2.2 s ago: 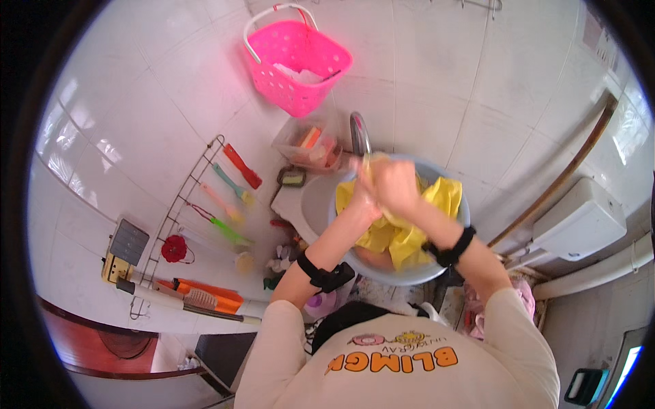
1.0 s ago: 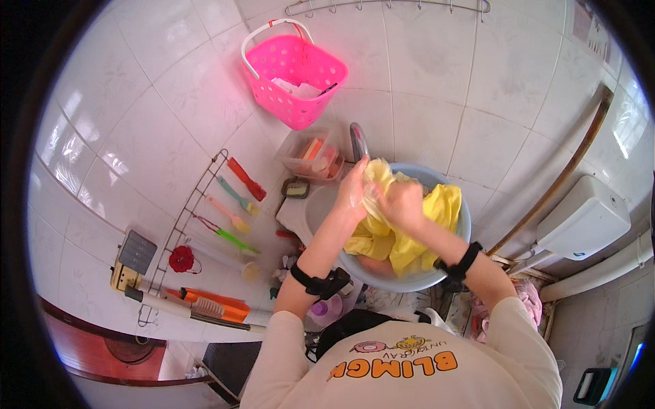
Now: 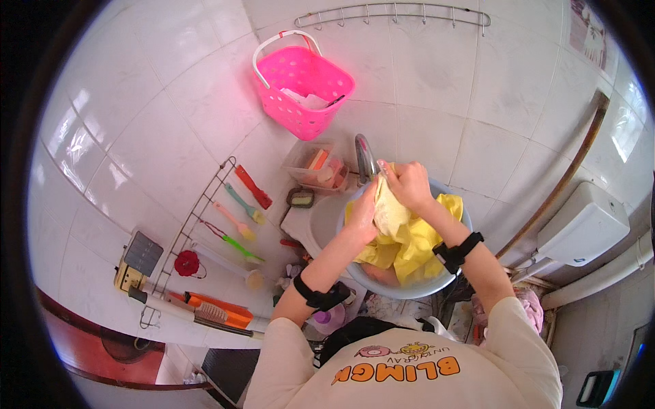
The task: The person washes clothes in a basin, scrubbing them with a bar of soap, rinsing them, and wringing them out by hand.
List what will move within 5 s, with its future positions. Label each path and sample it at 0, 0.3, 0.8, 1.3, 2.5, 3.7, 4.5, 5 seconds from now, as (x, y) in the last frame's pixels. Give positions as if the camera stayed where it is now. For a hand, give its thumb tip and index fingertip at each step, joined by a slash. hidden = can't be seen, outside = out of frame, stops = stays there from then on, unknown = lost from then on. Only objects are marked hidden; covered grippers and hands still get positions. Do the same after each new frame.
yellow shorts: (405, 231) (403, 224) (404, 225) (398, 229) (395, 232) (401, 227) (398, 227) (395, 192)
left hand: (375, 175)/(388, 178) (373, 186)/(376, 184) (387, 190)/(391, 182) (371, 188)/(378, 185) (370, 195)/(379, 203) (371, 177)/(382, 177) (370, 199)/(383, 206) (369, 113)/(385, 120)
right hand: (378, 170)/(396, 187) (413, 161)/(403, 178) (405, 160)/(397, 175) (395, 187)/(390, 188) (387, 188)/(383, 197) (385, 171)/(396, 189) (392, 147)/(391, 164) (403, 87)/(396, 98)

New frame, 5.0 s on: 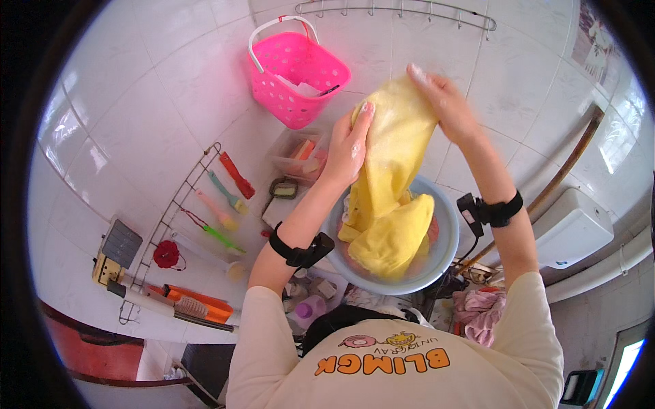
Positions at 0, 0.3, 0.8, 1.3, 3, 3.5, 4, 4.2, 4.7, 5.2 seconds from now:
yellow shorts: (390, 186) (383, 201) (380, 209) (393, 204) (382, 241) (386, 237) (400, 241) (387, 240) (385, 236) (393, 237)
left hand: (369, 104)/(384, 112) (361, 125)/(367, 126) (353, 133)/(372, 136) (385, 168)/(379, 159) (406, 252)/(413, 236) (412, 247)/(412, 239) (428, 204)/(419, 205) (422, 247)/(424, 221) (414, 261)/(419, 233) (424, 240)/(421, 232)
right hand: (407, 80)/(398, 91) (397, 174)/(386, 165) (364, 144)/(383, 160) (428, 155)/(419, 163) (425, 227)/(410, 237) (420, 249)/(422, 248) (438, 208)/(438, 204) (430, 242)/(428, 225) (424, 275)/(421, 245) (430, 242)/(424, 237)

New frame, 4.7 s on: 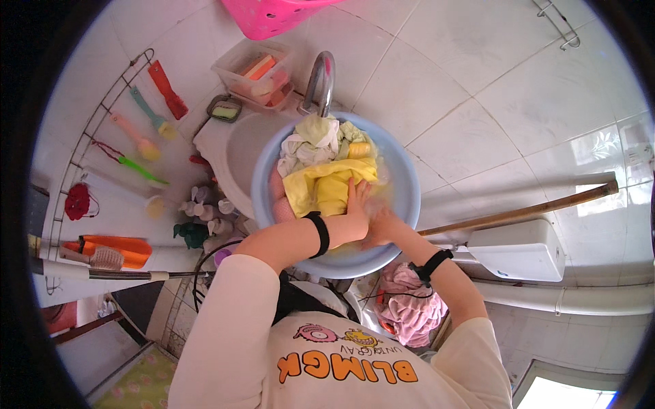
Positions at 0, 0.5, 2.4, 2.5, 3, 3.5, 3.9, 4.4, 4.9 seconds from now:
yellow shorts: (329, 191) (338, 197) (356, 206) (355, 206) (337, 192) (330, 193) (348, 212) (339, 207) (335, 195)
left hand: (355, 228)/(368, 198) (373, 211)/(372, 200) (397, 168)/(399, 159) (396, 167)/(399, 158) (365, 231)/(376, 199) (367, 223)/(375, 209) (381, 189)/(380, 183) (368, 212)/(387, 187) (352, 237)/(371, 205)
right hand: (363, 250)/(367, 212) (379, 216)/(374, 207) (405, 181)/(410, 173) (408, 177)/(412, 167) (366, 232)/(378, 200) (359, 235)/(363, 220) (397, 197)/(396, 189) (383, 216)/(382, 193) (348, 236)/(363, 210)

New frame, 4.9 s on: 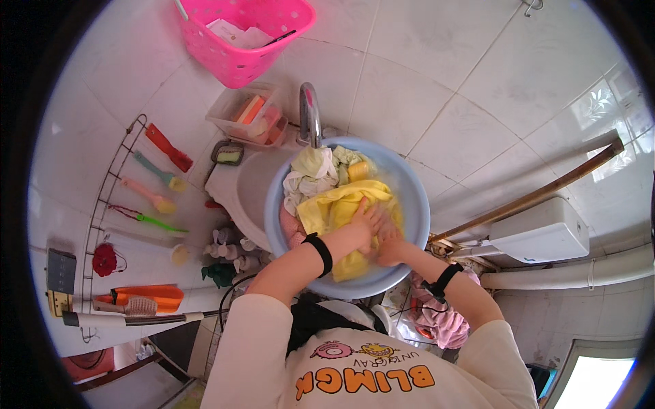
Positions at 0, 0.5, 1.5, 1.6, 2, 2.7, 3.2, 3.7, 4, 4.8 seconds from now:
yellow shorts: (346, 217) (346, 227) (354, 217) (354, 216) (369, 213) (343, 218) (345, 218) (345, 198) (363, 187) (347, 194)
left hand: (369, 254)/(383, 220) (377, 233)/(372, 224) (307, 208)/(328, 195) (306, 204)/(324, 192) (317, 162)/(326, 151) (302, 140)/(300, 132) (295, 156)/(306, 154) (277, 93)/(288, 89) (226, 65)/(239, 58) (245, 127)/(254, 127)
right hand: (366, 254)/(376, 225) (381, 232)/(379, 227) (354, 258)/(353, 247) (356, 250)/(358, 241) (409, 189)/(413, 192) (410, 164)/(415, 164) (324, 270)/(330, 261) (408, 224)/(401, 221) (502, 171)/(496, 179) (464, 156)/(466, 168)

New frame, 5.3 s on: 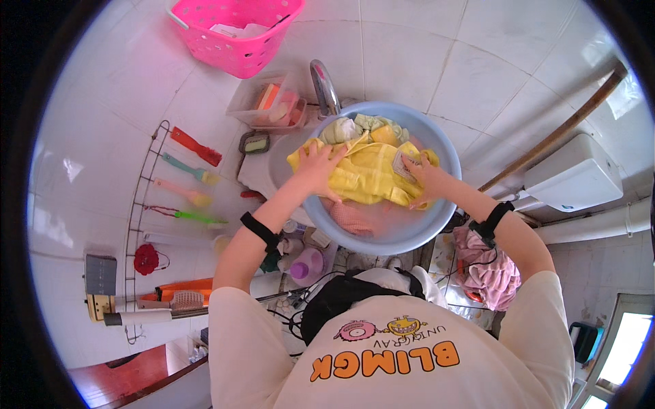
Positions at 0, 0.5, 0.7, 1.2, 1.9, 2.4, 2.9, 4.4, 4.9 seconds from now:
yellow shorts: (366, 172) (378, 179) (379, 177) (362, 166) (374, 110) (379, 175) (374, 179) (386, 100) (387, 156)
left hand: (338, 193)/(344, 147) (359, 193)/(357, 156) (353, 185)/(355, 158) (345, 145)/(333, 132) (283, 32)/(294, 24) (369, 164)/(363, 136) (369, 204)/(388, 171) (328, 2)/(325, 2) (415, 129)/(375, 68)
right hand: (414, 207)/(406, 153) (407, 212)/(399, 171) (413, 210)/(409, 199) (423, 184)/(424, 163) (479, 60)/(478, 58) (405, 172)/(408, 162) (397, 218)/(391, 197) (454, 18)/(449, 25) (399, 66)/(382, 72)

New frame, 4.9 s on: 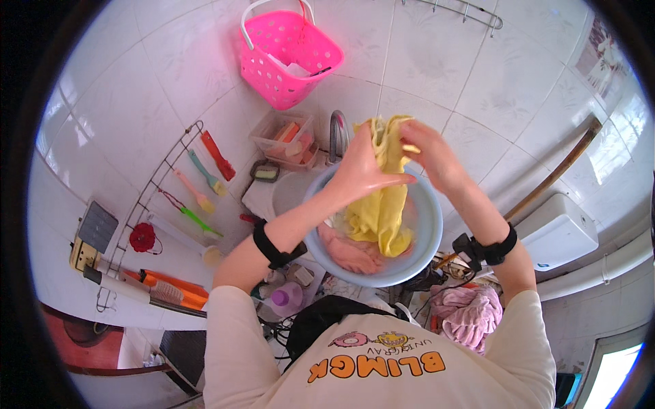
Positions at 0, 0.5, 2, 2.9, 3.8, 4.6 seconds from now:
yellow shorts: (385, 192) (369, 197) (386, 180) (375, 230) (381, 221) (374, 239)
left hand: (409, 174)/(388, 125) (350, 167)/(355, 147) (357, 141)/(367, 122) (360, 265)/(377, 215) (373, 217)/(379, 208) (367, 246)/(371, 209)
right hand: (405, 126)/(392, 129) (389, 211)/(407, 161) (415, 168)/(415, 147) (386, 270)/(384, 218) (395, 221)/(391, 213) (381, 238)/(379, 207)

